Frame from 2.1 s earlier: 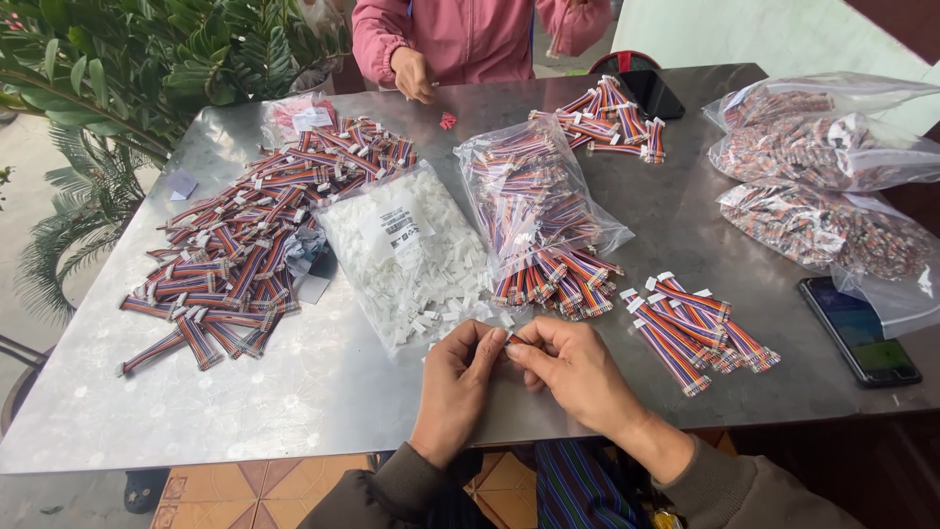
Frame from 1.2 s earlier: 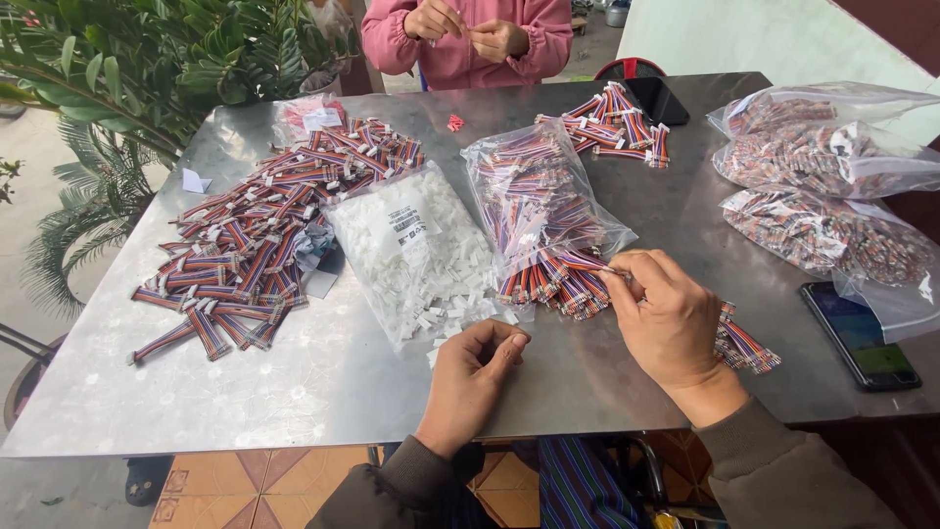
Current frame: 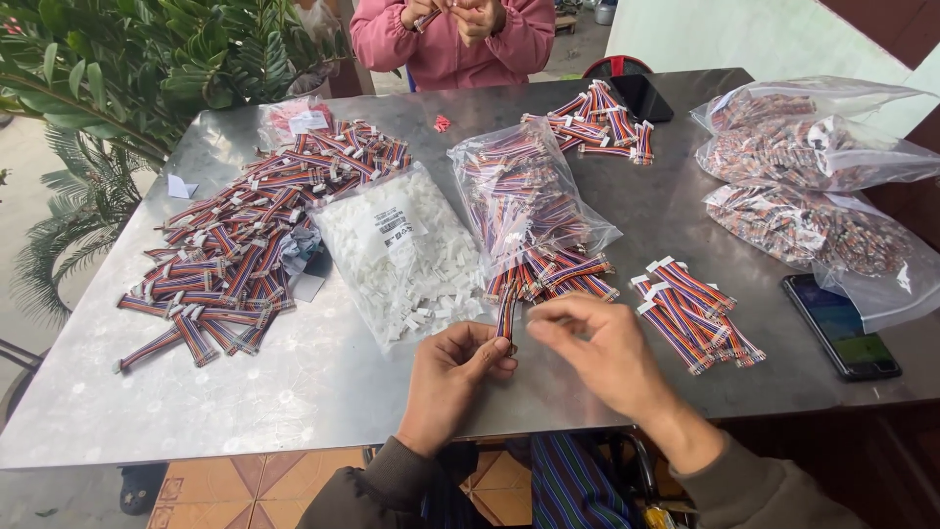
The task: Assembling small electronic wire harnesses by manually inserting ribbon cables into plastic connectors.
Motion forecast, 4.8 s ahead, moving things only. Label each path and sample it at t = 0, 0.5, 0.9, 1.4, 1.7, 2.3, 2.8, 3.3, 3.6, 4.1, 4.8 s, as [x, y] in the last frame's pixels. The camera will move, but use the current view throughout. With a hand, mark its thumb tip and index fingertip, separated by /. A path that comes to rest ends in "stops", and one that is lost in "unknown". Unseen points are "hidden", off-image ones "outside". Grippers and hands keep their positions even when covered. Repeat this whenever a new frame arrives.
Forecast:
multicolored ribbon cable: [507, 316] [517, 324] [530, 355] [523, 384] [528, 384] [517, 347] [513, 338] [516, 334] [528, 325] [523, 325] [515, 340]
left hand: [506, 340]/[507, 344] [517, 349]/[522, 358] [540, 383]/[537, 393] [510, 344]/[505, 350] [512, 342]/[511, 350] [500, 334]/[499, 347] [452, 361]/[437, 352] [452, 350]/[443, 342] [509, 351]/[500, 339] [489, 323]/[489, 321] [494, 328]/[502, 318]
right hand: [534, 326]/[527, 319] [509, 345]/[506, 345] [516, 336]/[528, 354] [501, 359]/[517, 375] [503, 358]/[521, 375] [508, 348]/[508, 359] [509, 340]/[506, 343] [511, 338]/[511, 342] [524, 329]/[522, 333] [522, 329]/[521, 340] [516, 339]/[510, 350]

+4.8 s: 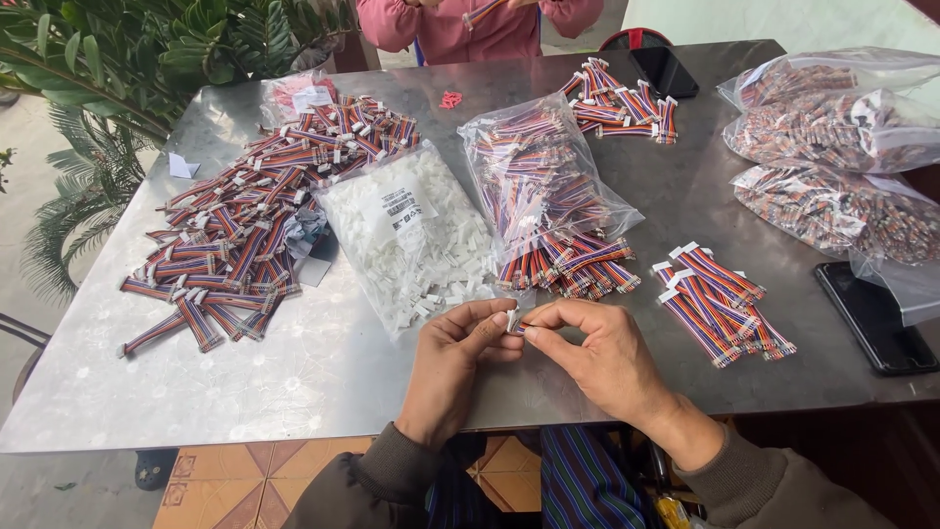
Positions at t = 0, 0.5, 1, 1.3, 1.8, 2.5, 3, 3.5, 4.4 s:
left hand: [507, 316]/[515, 306] [512, 323]/[521, 311] [517, 332]/[528, 315] [518, 335]/[528, 319] [519, 336]/[528, 322] [515, 337]/[524, 320] [515, 334]/[525, 318] [516, 319]/[521, 340] [513, 316]/[507, 346]
right hand: [530, 329]/[524, 339] [532, 328]/[535, 346] [535, 333]/[541, 352] [536, 337]/[542, 353] [537, 332]/[543, 353] [538, 342]/[530, 351] stops

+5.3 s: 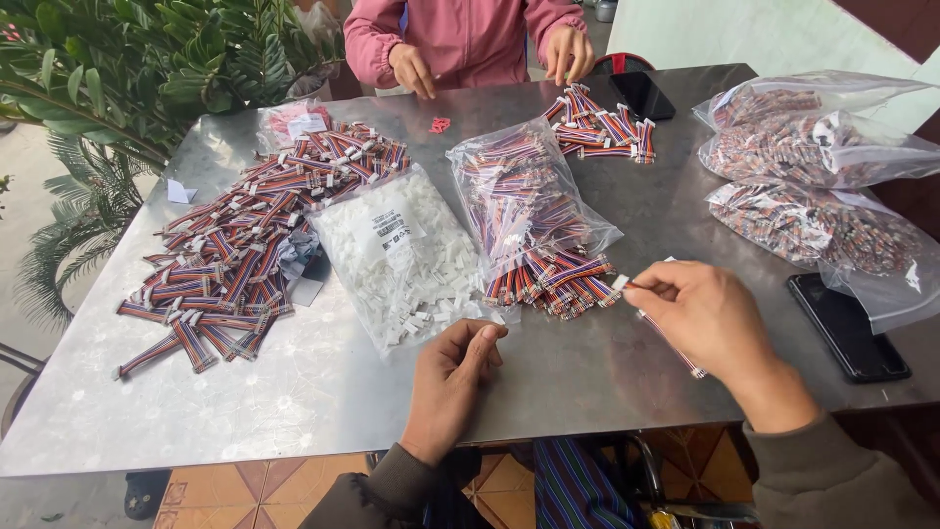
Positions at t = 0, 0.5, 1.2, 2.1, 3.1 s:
multicolored ribbon cable: hidden [573, 265] [518, 323] [526, 381] [538, 383]
left hand: [492, 327]/[506, 340] [499, 331]/[504, 353] [517, 351]/[525, 360] [506, 345]/[506, 349] [511, 341]/[506, 356]
right hand: [632, 293]/[635, 305] [596, 262]/[586, 257] [512, 342]/[517, 354] [502, 360]/[518, 376] [511, 358]/[527, 373]

